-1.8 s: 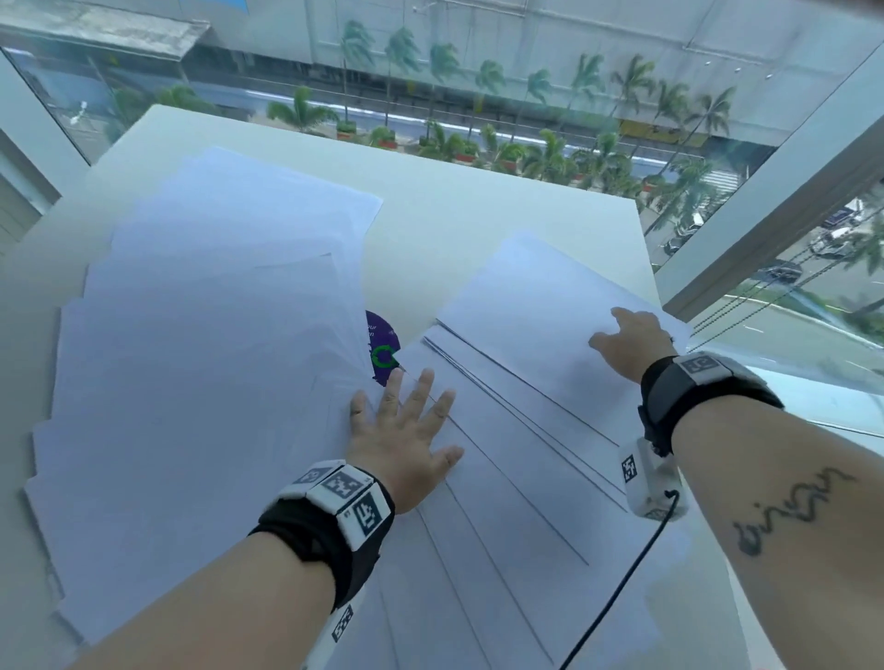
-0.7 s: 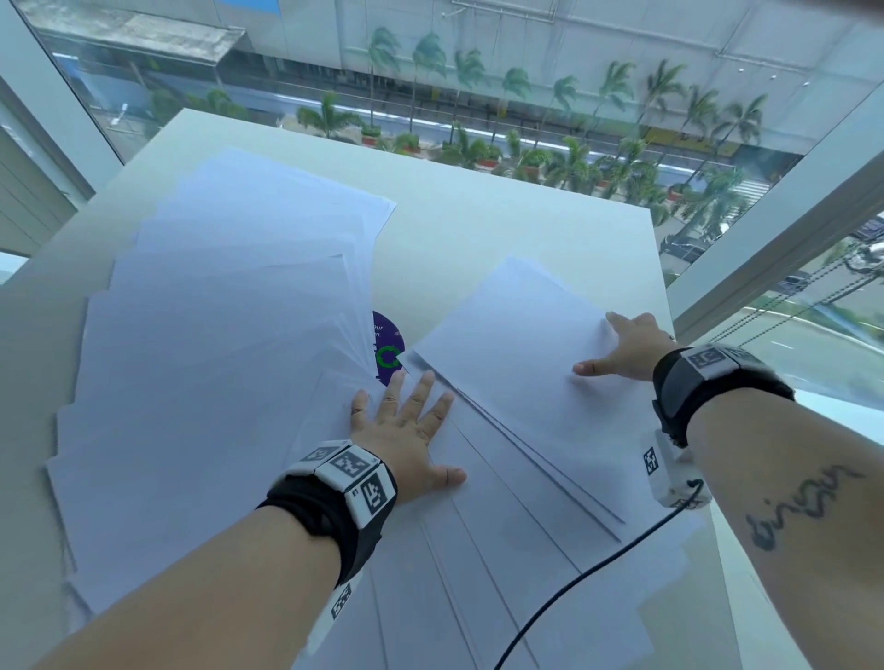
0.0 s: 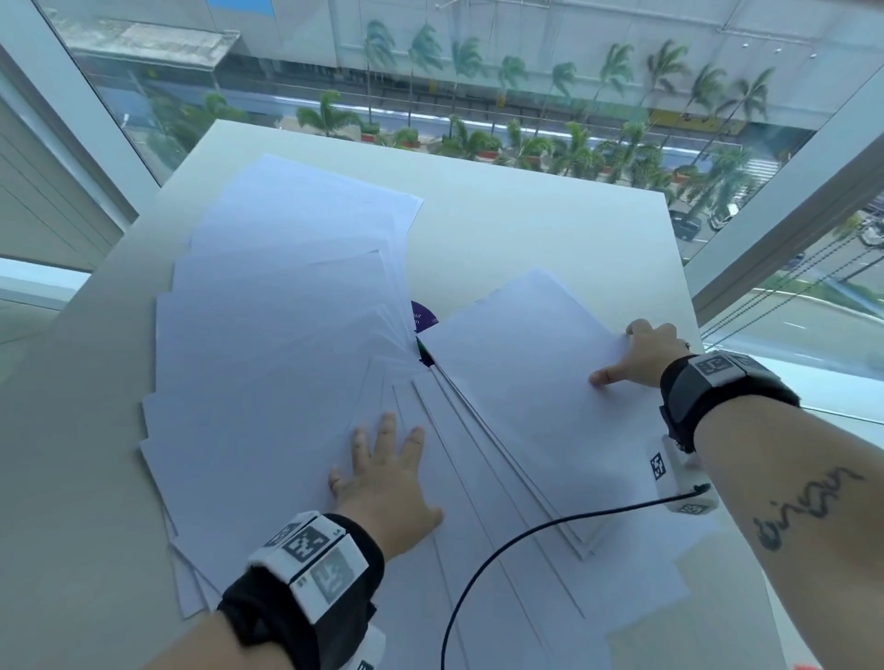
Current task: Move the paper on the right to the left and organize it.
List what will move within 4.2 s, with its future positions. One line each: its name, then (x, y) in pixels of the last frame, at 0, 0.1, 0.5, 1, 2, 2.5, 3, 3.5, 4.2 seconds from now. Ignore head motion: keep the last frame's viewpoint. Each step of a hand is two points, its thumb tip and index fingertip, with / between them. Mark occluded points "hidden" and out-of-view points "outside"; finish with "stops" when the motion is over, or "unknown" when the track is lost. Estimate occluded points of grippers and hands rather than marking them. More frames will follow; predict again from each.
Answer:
stack of white paper sheets: (394, 414) (394, 413) (385, 415) (383, 420) (393, 438) (382, 446) (355, 457) (355, 462) (363, 445)
left hand: (442, 504)/(419, 422) (434, 515)/(411, 429) (423, 540)/(418, 450) (407, 529)/(408, 454) (411, 516)/(396, 490) (355, 533)/(341, 495) (315, 549)/(304, 556) (323, 567)/(310, 564) (356, 438)/(346, 441)
right hand: (589, 377)/(637, 340) (591, 381)/(647, 346) (604, 399)/(652, 368) (633, 442)/(667, 401) (595, 494)/(625, 497) (564, 541)/(605, 528) (557, 572)/(572, 547) (518, 571)/(535, 573) (571, 452)/(578, 465)

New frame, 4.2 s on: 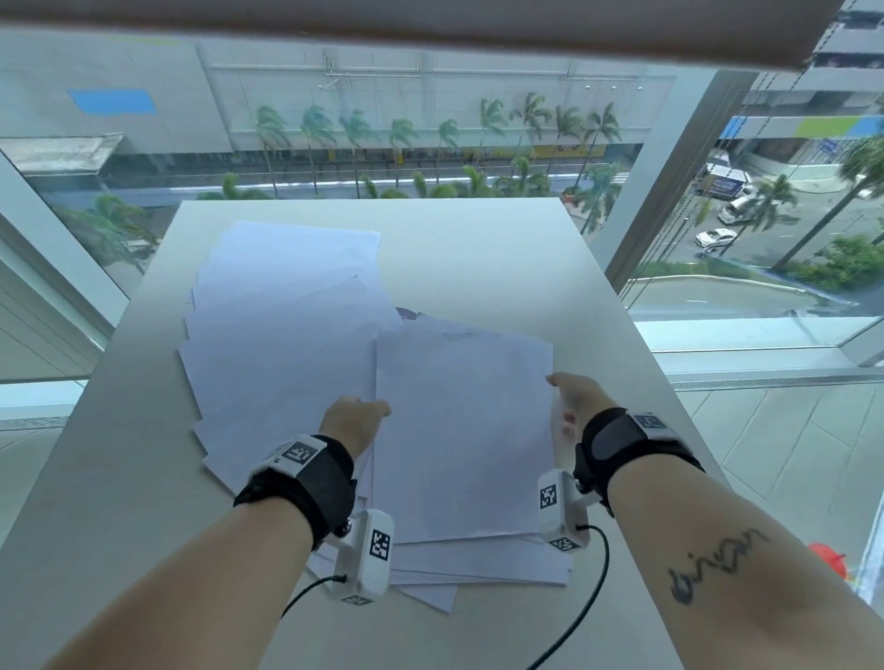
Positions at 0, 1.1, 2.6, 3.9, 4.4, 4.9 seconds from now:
stack of white paper sheets: (394, 412) (365, 420) (315, 405) (286, 372) (292, 372) (297, 373)
left hand: (387, 408)/(375, 420) (281, 432)/(251, 410) (249, 387)/(248, 392) (259, 284)/(251, 262) (291, 261)/(278, 240) (306, 248)/(284, 236)
right hand: (547, 379)/(554, 388) (520, 480)/(527, 486) (423, 446)/(443, 452) (378, 379)/(395, 380) (367, 382)/(407, 379) (365, 376)/(408, 377)

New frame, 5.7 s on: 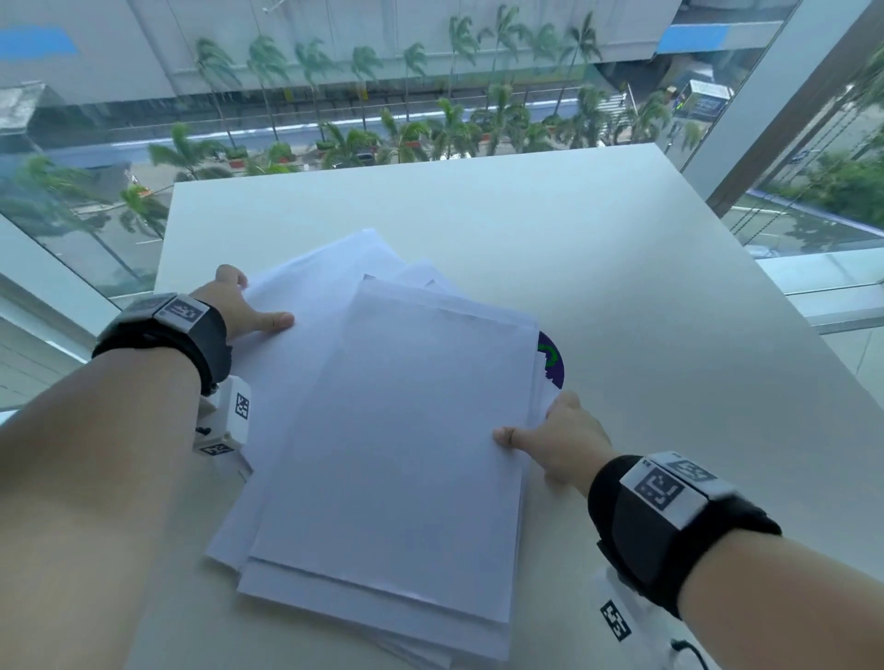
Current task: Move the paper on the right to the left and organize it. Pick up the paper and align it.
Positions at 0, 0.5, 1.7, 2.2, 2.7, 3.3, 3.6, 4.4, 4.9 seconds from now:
stack of white paper sheets: (387, 435) (397, 512) (435, 643) (407, 653) outside outside (398, 654) (620, 566) (577, 573)
left hand: (291, 317)/(238, 287) (236, 467)/(122, 458) outside outside outside outside outside (588, 649)/(567, 569) outside/(530, 662)
right hand: (498, 427)/(547, 416) (480, 506)/(534, 444) (574, 544)/(615, 517) (542, 552)/(552, 546) (466, 621)/(468, 595) (495, 646)/(480, 609) (531, 582)/(541, 590) (821, 599)/(697, 506) (736, 545)/(727, 529)

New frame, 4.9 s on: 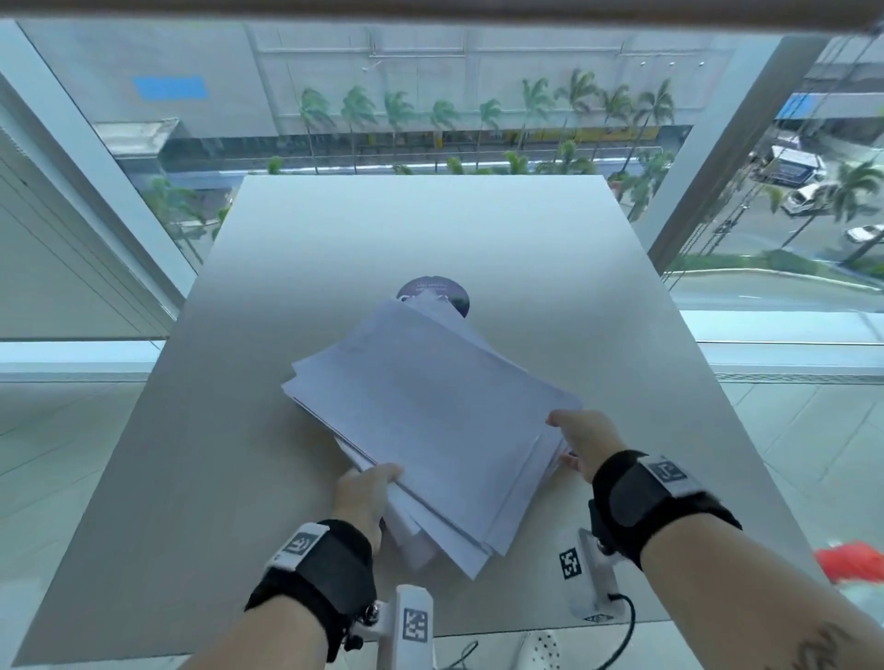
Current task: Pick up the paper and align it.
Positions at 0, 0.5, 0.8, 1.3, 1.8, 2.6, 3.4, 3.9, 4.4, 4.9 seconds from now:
stack of white paper sheets: (435, 421) (479, 415) (474, 411) (478, 408) (476, 411) (446, 312) (407, 348) (403, 352) (408, 354) (412, 354)
left hand: (404, 470)/(392, 469) (415, 423)/(417, 434) (377, 393)/(340, 380) (396, 391)/(361, 382) (391, 405)/(373, 398) (339, 365)/(337, 354) (304, 370)/(302, 351) (311, 348)/(293, 315) (317, 348)/(302, 312) (314, 355)/(320, 322)
right hand: (548, 421)/(558, 423) (586, 426)/(615, 426) (569, 419)/(583, 430) (571, 429)/(583, 434) (555, 422)/(568, 431) (549, 370)/(544, 357) (503, 380)/(498, 369) (502, 365)/(514, 325) (508, 344)/(530, 313) (504, 374)/(507, 331)

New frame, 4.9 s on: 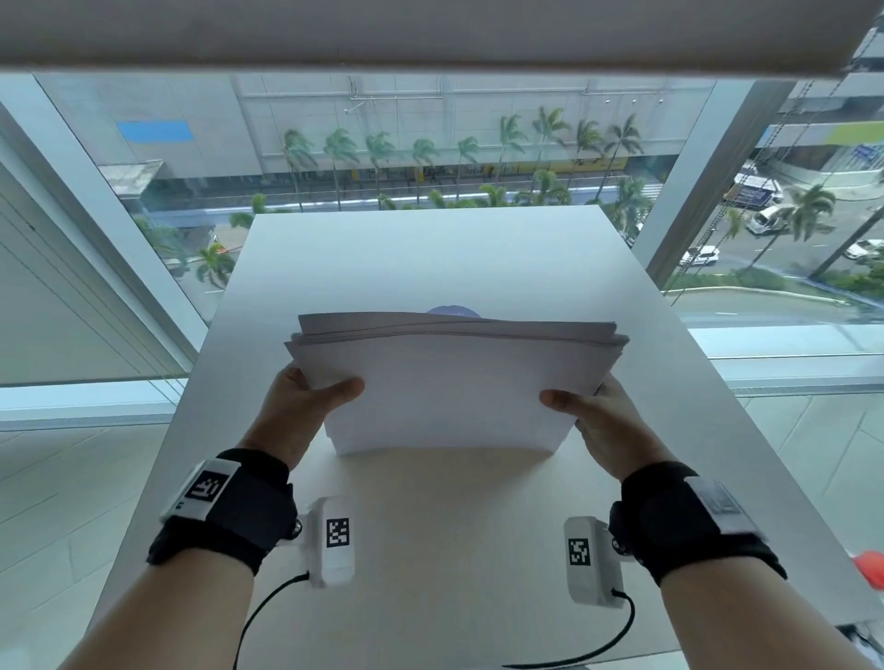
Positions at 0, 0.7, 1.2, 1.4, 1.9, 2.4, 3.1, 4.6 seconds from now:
left hand: (361, 390)/(360, 356) (371, 404)/(368, 375) (381, 407)/(378, 385) (380, 414)/(375, 385) (378, 406)/(371, 377) (378, 389)/(379, 363) (390, 387)/(385, 358) (386, 387)/(391, 372)
right hand: (544, 400)/(540, 358) (541, 397)/(537, 358) (533, 403)/(532, 367) (531, 406)/(533, 382) (537, 442)/(535, 427) (552, 441)/(546, 441) (585, 344)/(601, 307) (512, 361)/(515, 264)

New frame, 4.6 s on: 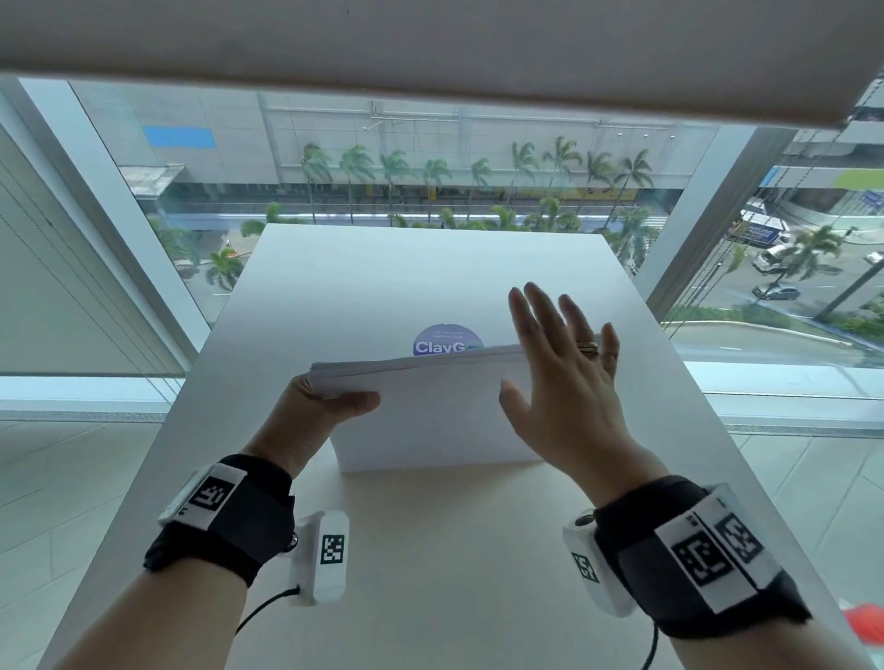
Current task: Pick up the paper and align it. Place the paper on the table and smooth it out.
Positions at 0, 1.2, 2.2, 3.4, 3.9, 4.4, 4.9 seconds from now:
stack of white paper sheets: (449, 409) (458, 400) (452, 393) (474, 409) stops
left hand: (377, 400)/(382, 385) (370, 366)/(365, 343) (543, 363)/(593, 343) (369, 373)/(365, 353) (386, 397)/(389, 374) (392, 404)/(391, 377) (388, 397)/(390, 382)
right hand: (503, 382)/(510, 288) (558, 389)/(577, 375) (546, 399)/(543, 378) (565, 414)/(570, 389) (563, 407)/(572, 383) (480, 395)/(489, 341) (373, 402)/(347, 321)

